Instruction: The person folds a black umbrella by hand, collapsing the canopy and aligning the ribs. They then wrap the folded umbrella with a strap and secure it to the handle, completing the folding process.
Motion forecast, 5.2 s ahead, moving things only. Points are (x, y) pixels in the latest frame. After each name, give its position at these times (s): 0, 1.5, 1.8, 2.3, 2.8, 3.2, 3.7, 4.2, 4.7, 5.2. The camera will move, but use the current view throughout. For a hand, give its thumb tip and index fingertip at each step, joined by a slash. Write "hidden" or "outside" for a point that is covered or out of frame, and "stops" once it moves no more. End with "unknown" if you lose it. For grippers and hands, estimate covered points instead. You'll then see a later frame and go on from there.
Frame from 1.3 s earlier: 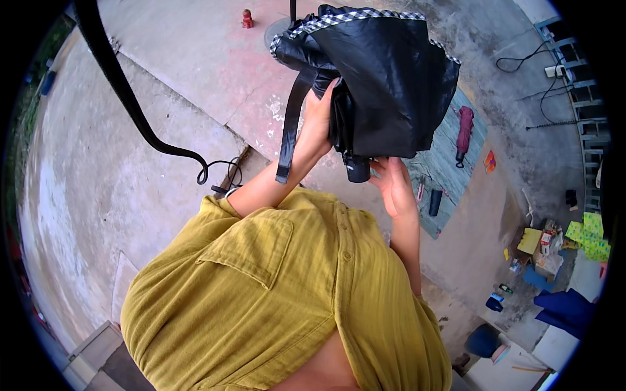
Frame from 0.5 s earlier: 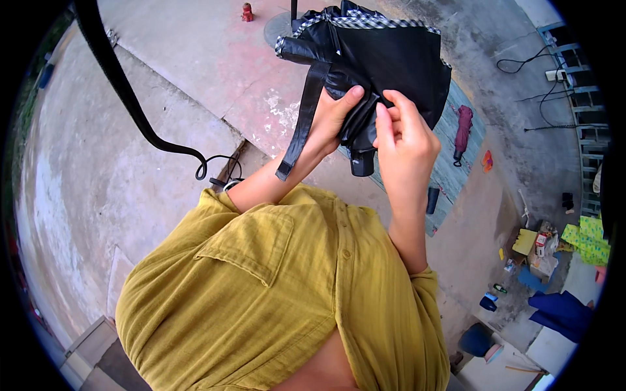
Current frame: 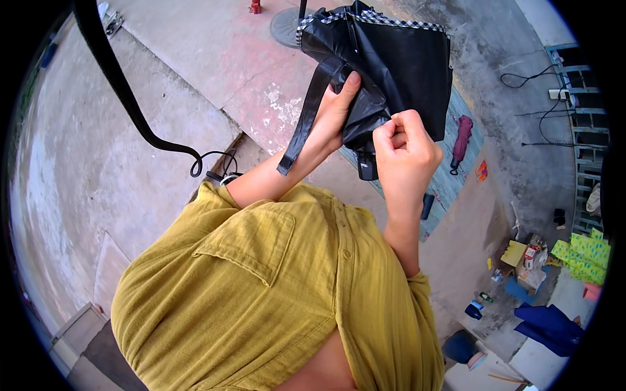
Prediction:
black folding umbrella with checkered trim: (372, 83) (363, 95) (366, 82) (375, 95) (374, 97) (359, 87) (358, 80) (350, 81) (347, 86) (352, 93)
left hand: (357, 70)/(362, 69) (326, 91)/(341, 89) (341, 98)/(349, 95) (346, 87)/(357, 90) (340, 86)/(344, 84) (336, 79)/(338, 76) (325, 76)/(337, 75) (324, 79)/(348, 81) (321, 92)/(344, 91) (325, 92)/(346, 89)
right hand: (393, 122)/(394, 123) (348, 173)/(338, 169) (343, 160)/(349, 151) (411, 171)/(419, 162) (407, 148)/(419, 154) (469, 151)/(465, 153) (500, 115)/(488, 109) (378, 166)/(339, 156) (408, 182)/(340, 162) (341, 170)/(325, 164)

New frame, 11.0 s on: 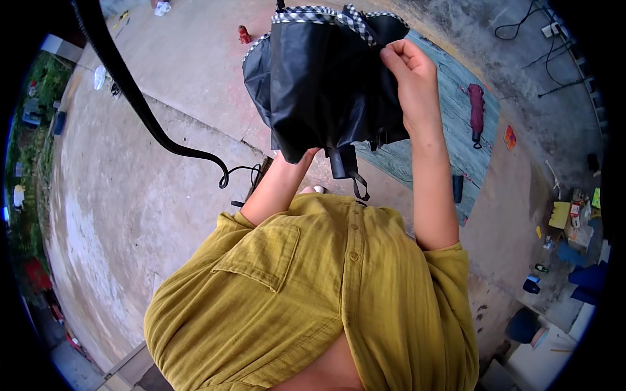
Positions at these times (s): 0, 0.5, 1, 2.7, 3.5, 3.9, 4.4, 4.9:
black folding umbrella with checkered trim: (328, 86) (330, 84) (333, 81) (344, 84) (343, 91) (359, 93) (345, 84) (363, 103)
right hand: (382, 51)/(382, 56) (372, 90)/(381, 50) (421, 112)/(432, 108) (355, 143)/(337, 158) (337, 151)/(337, 149) (327, 162)/(334, 150) (332, 160)/(329, 163) (325, 186)/(334, 178)

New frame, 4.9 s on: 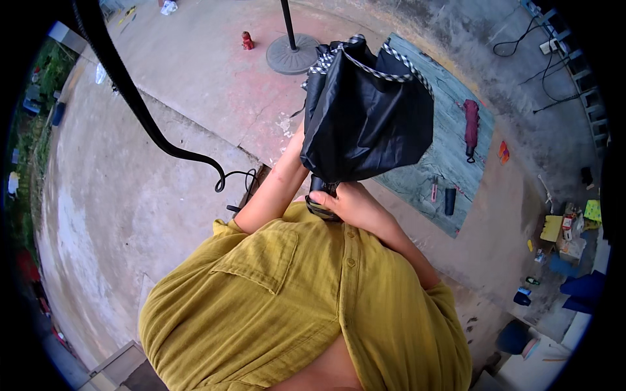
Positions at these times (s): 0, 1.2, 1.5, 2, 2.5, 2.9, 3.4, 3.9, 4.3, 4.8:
black folding umbrella with checkered trim: (360, 115) (343, 98) (342, 95) (347, 99) (312, 95) (305, 104) (320, 103) (347, 122) (341, 109) (337, 112)
left hand: (340, 110)/(341, 99) (330, 91)/(318, 78) (324, 89)/(306, 75) (324, 93)/(320, 80) unknown
right hand: (320, 195)/(329, 188) (370, 130)/(403, 133) (411, 131)/(410, 132) (449, 1)/outside (348, 150)/(325, 159) (327, 154)/(337, 150) (323, 174)/(344, 141) (358, 66)/(363, 71) (367, 94)/(389, 110) (373, 70)/(387, 43)

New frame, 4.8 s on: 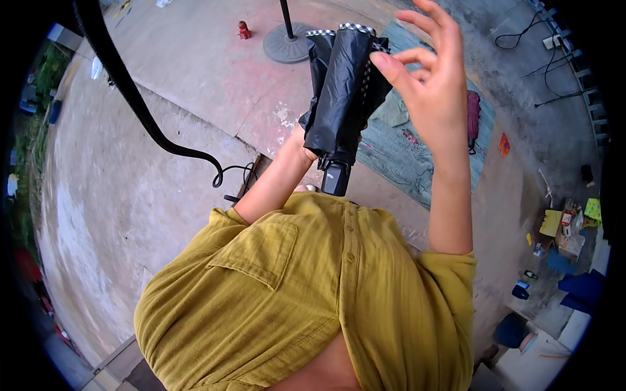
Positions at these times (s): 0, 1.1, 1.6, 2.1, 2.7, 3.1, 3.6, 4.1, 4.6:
black folding umbrella with checkered trim: (342, 100) (341, 111) (347, 97) (342, 90) (328, 79) (333, 76) (311, 84) (321, 86) (320, 88)
left hand: (338, 88)/(361, 94) (348, 101)/(368, 108) (347, 88)/(382, 101) (342, 88)/(357, 89) (309, 75)/(341, 74) (325, 75)/(346, 76) (322, 87)/(342, 81) (325, 89)/(343, 88) (313, 74)/(332, 75)
right hand: (387, 55)/(402, 26) (357, 56)/(362, 57) (408, 26)/(409, 17) (369, 105)/(370, 94) (361, 105)/(380, 106) (372, 81)/(385, 60) (364, 139)/(335, 137) (334, 165)/(334, 160) (330, 166)/(347, 143)

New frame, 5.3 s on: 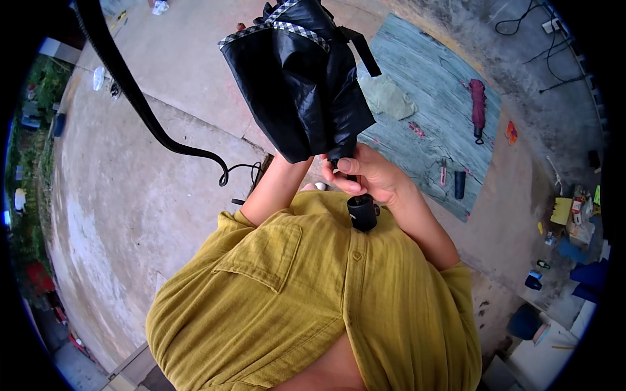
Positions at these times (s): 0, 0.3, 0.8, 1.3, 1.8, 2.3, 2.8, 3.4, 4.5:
black folding umbrella with checkered trim: (305, 90) (305, 89) (329, 70) (357, 90) (377, 102) (331, 54) (337, 64) (331, 72) (382, 70)
left hand: (305, 83)/(325, 74) (317, 83)/(342, 72) (330, 74)/(347, 75) (364, 88)/(380, 95) (364, 88)/(381, 99) (339, 48)/(357, 56) (333, 70)/(363, 68) (317, 97)/(345, 79) (364, 86)/(362, 64)
right hand: (340, 156)/(333, 163) (335, 154)/(343, 168) (380, 127)/(391, 113) (383, 63)/(377, 59) (422, 38)/(428, 51) (381, 111)/(350, 118) (358, 140)/(359, 152) (359, 167)/(346, 162) (399, 150)/(382, 120)

